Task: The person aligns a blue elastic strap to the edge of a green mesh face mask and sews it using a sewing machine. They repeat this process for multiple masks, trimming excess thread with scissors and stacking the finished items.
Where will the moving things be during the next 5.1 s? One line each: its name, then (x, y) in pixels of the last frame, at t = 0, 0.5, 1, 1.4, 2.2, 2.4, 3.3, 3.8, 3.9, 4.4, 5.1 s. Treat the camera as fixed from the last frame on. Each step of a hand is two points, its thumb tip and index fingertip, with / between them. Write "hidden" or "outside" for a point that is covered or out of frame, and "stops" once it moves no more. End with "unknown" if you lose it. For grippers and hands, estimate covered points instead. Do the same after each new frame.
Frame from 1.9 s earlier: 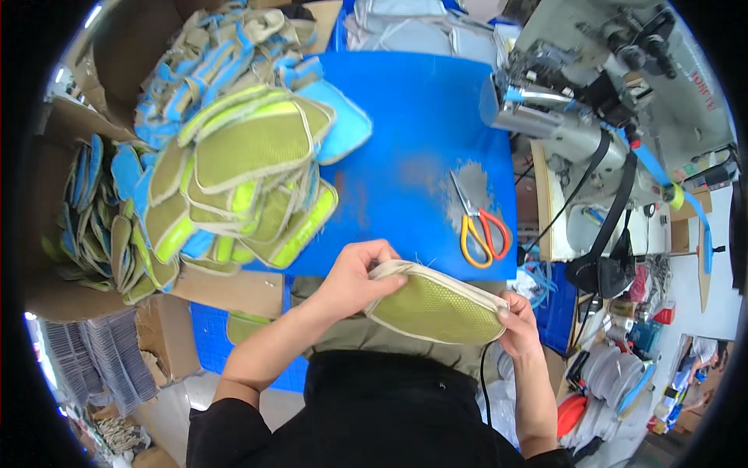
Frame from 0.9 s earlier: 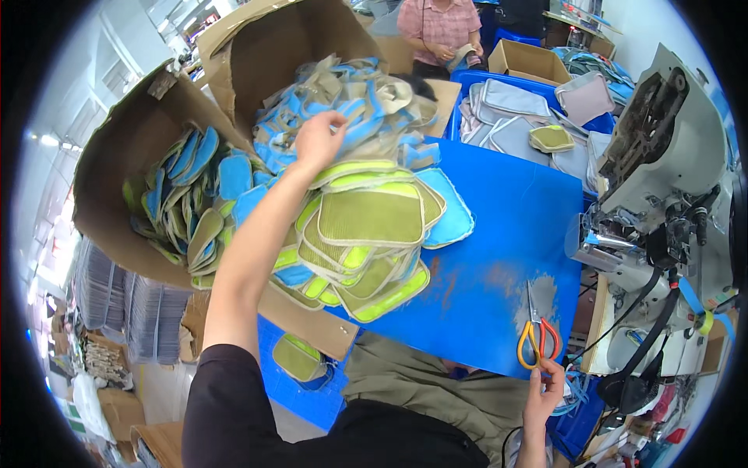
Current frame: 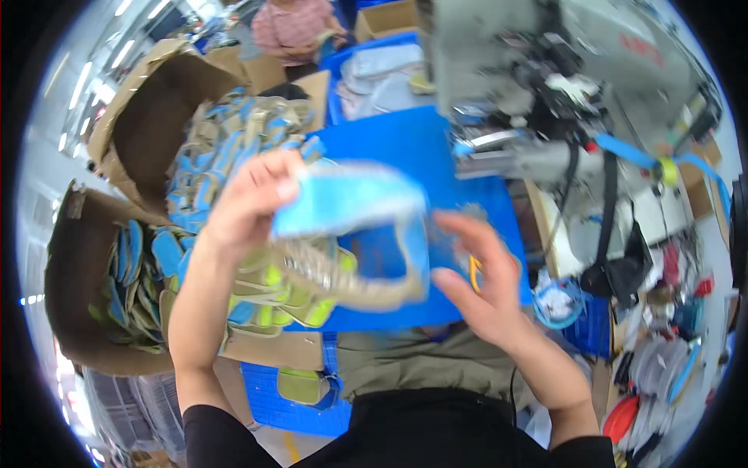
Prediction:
blue and khaki zipper loop strap: (351, 216) (446, 275) (428, 287) (416, 305) (399, 293) (396, 294) (392, 302) (412, 303) (419, 304) (444, 335) (411, 354)
left hand: (295, 187)/(302, 188) (328, 247)/(357, 231) (391, 273)/(410, 257) (370, 265)/(402, 252) (324, 250)/(347, 216) (317, 252)/(338, 216) (305, 262)/(322, 221) (352, 247)/(375, 229) (363, 253)/(391, 238) (261, 201)/(258, 193) (225, 183)/(222, 188)
right hand: (439, 278)/(448, 219) (557, 257)/(534, 243) (476, 297)/(469, 277) (447, 324)/(445, 278) (431, 329)/(436, 297) (428, 331)/(438, 309) (434, 323)/(433, 311) (454, 323)/(458, 322) (461, 322)/(466, 324) (454, 344)/(461, 339) (437, 381)/(436, 374)

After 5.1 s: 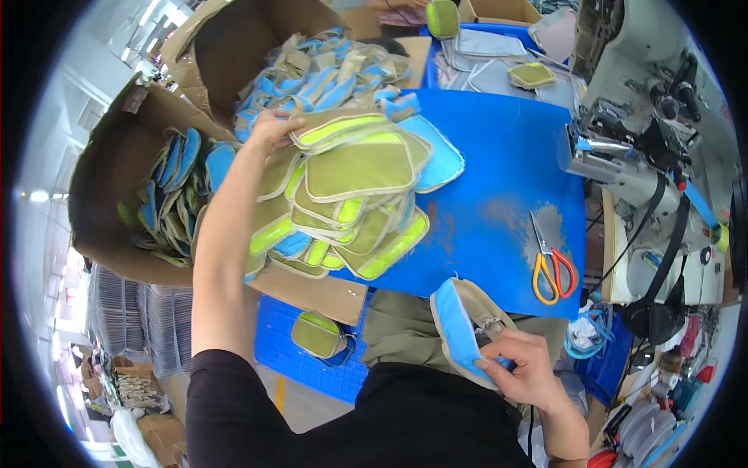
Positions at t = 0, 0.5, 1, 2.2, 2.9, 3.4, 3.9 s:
blue and khaki zipper loop strap: (465, 330) (458, 335) (489, 289) (488, 305) (488, 317) (492, 334) (514, 311)
green mesh panel: (339, 126) (406, 144) (480, 242) (509, 275) (503, 296) (508, 316) (531, 292)
left hand: (305, 115)/(299, 120) (345, 122)/(362, 116) (427, 227)/(436, 204) (487, 277)/(477, 270) (476, 294)/(460, 297) (479, 310)/(460, 316) (505, 282)/(490, 283)
right hand: (482, 364)/(483, 357) (470, 376)/(465, 369) (512, 290)/(518, 284) (516, 309)/(520, 307) (516, 318)/(532, 323) (517, 337)/(533, 344) (537, 319)/(555, 328)

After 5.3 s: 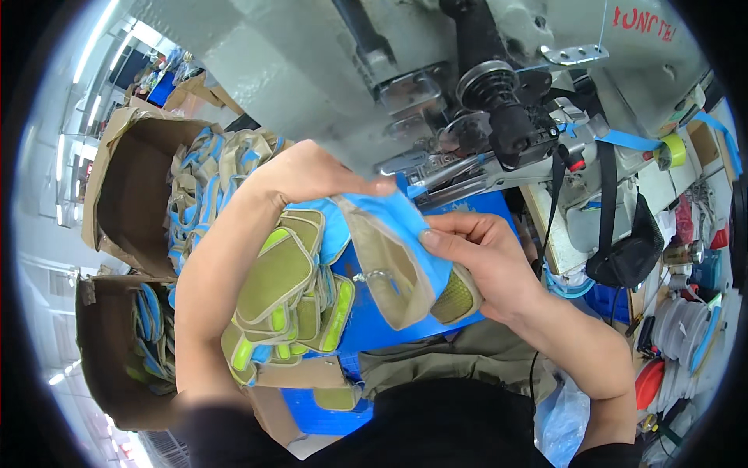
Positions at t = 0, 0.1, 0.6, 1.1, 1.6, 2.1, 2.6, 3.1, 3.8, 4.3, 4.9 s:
blue and khaki zipper loop strap: (397, 248) (398, 243) (404, 230) (407, 221) (403, 270) (428, 290) (427, 297) (426, 299) (429, 306) (428, 307) (425, 313)
green mesh panel: (453, 295) (455, 292) (445, 276) (443, 264) (454, 312) (470, 326) (469, 332) (466, 334) (464, 336) (464, 337) (461, 342)
left hand: (388, 190)/(389, 163) (391, 182)/(391, 155) (369, 133)/(373, 104) (391, 151)/(398, 119) (385, 201)/(372, 168) (415, 191)/(403, 183) (420, 195)/(408, 187) (427, 195)/(413, 186) (417, 180)/(407, 182) (431, 193)/(408, 182) (431, 196)/(416, 190)
right hand: (426, 238)/(414, 230) (428, 233)/(414, 224) (429, 210)/(418, 205) (438, 196)/(427, 199) (428, 266)/(425, 261) (454, 288)/(453, 282) (452, 293)/(451, 287) (449, 296)/(448, 289) (446, 299)/(444, 294) (447, 302)/(445, 295) (441, 306)/(441, 300)

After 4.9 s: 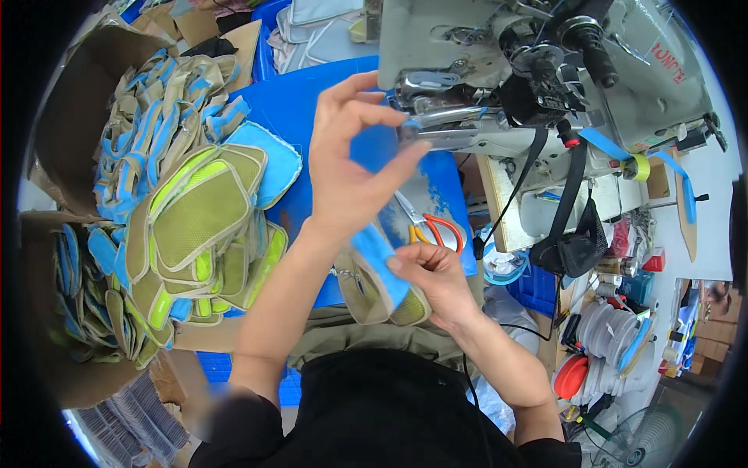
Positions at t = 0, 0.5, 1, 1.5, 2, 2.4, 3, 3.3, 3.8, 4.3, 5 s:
blue and khaki zipper loop strap: (373, 271) (370, 264) (371, 268) (370, 258) (366, 282) (359, 279) (361, 269) (358, 241) (356, 170) (363, 157) (383, 148)
green mesh panel: (410, 307) (410, 306) (409, 308) (413, 300) (393, 238) (374, 246) (382, 244) (415, 302) (402, 232) (398, 214) (410, 213)
left hand: (413, 140)/(401, 129) (410, 131)/(400, 129) (411, 129)/(391, 110) (323, 167)/(321, 174) (367, 226)/(367, 235) (342, 248)/(334, 232) (355, 226)/(330, 213) (358, 188)/(334, 163) (355, 91)/(371, 69) (355, 65)/(381, 41) (408, 142)/(406, 130)
right hand: (392, 265)/(390, 259) (394, 266)/(392, 260) (393, 266)/(392, 260) (401, 265)/(401, 259) (394, 287)/(397, 280) (394, 297)/(398, 292) (392, 280)/(389, 269) (394, 248)/(379, 231) (407, 154)/(388, 149) (419, 140)/(404, 141) (418, 167)/(403, 162)

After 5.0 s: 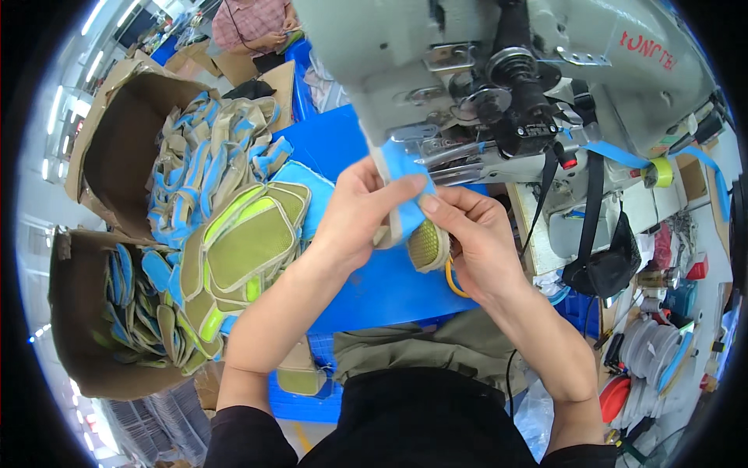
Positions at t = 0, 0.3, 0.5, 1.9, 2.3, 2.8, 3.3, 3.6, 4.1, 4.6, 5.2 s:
blue and khaki zipper loop strap: (400, 187) (400, 171) (393, 186) (412, 246) (415, 243) (411, 241) (412, 237) (410, 233) (408, 240) (405, 185) (405, 211)
green mesh panel: (427, 243) (420, 224) (420, 213) (441, 250) (443, 238) (437, 223) (436, 212) (434, 208) (434, 210) (428, 203) (422, 199)
left hand: (420, 180)/(420, 169) (407, 187)/(402, 169) (393, 210)/(391, 194) (438, 307)/(442, 291) (456, 309)/(459, 296) (456, 307)/(457, 296) (440, 310)/(441, 304) (380, 159)/(384, 168) (404, 218)/(408, 198) (418, 225)/(419, 209) (409, 204)/(420, 186)
right hand: (430, 202)/(419, 198) (430, 190)/(422, 183) (426, 213)/(422, 196) (449, 238)/(435, 259) (437, 216)/(427, 241) (417, 192)/(423, 208) (437, 276)/(440, 289) (431, 279)/(433, 293) (418, 289)/(426, 303) (416, 226)/(422, 208) (415, 208)/(418, 194)

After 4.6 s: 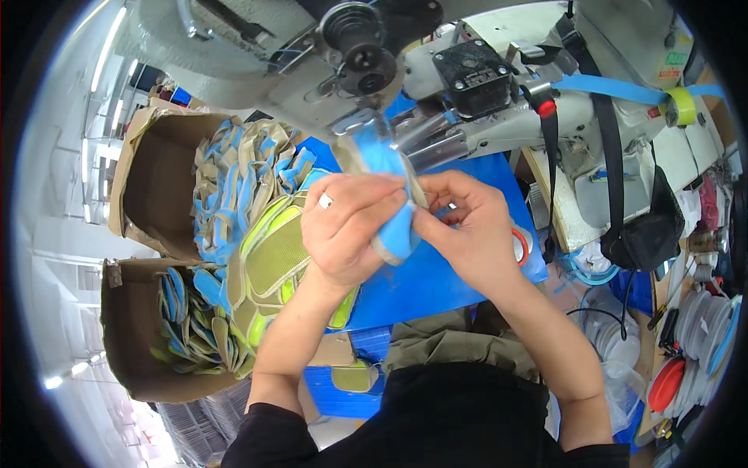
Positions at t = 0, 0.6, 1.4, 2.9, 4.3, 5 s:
blue and khaki zipper loop strap: (388, 175) (395, 201) (374, 196) (392, 187) (380, 233) (372, 231)
green mesh panel: (416, 190) (408, 186) (397, 181) (415, 231) (412, 208) (412, 212)
left hand: (407, 213)/(400, 198) (396, 194)/(398, 174) (393, 194)/(381, 176) (391, 212)/(400, 191) (393, 214)/(397, 189) (392, 223)/(402, 194)
right hand: (410, 215)/(416, 195) (408, 196)/(410, 182) (393, 200)/(410, 176) (409, 198)/(412, 177) (409, 221)/(408, 197) (411, 228)/(408, 199)

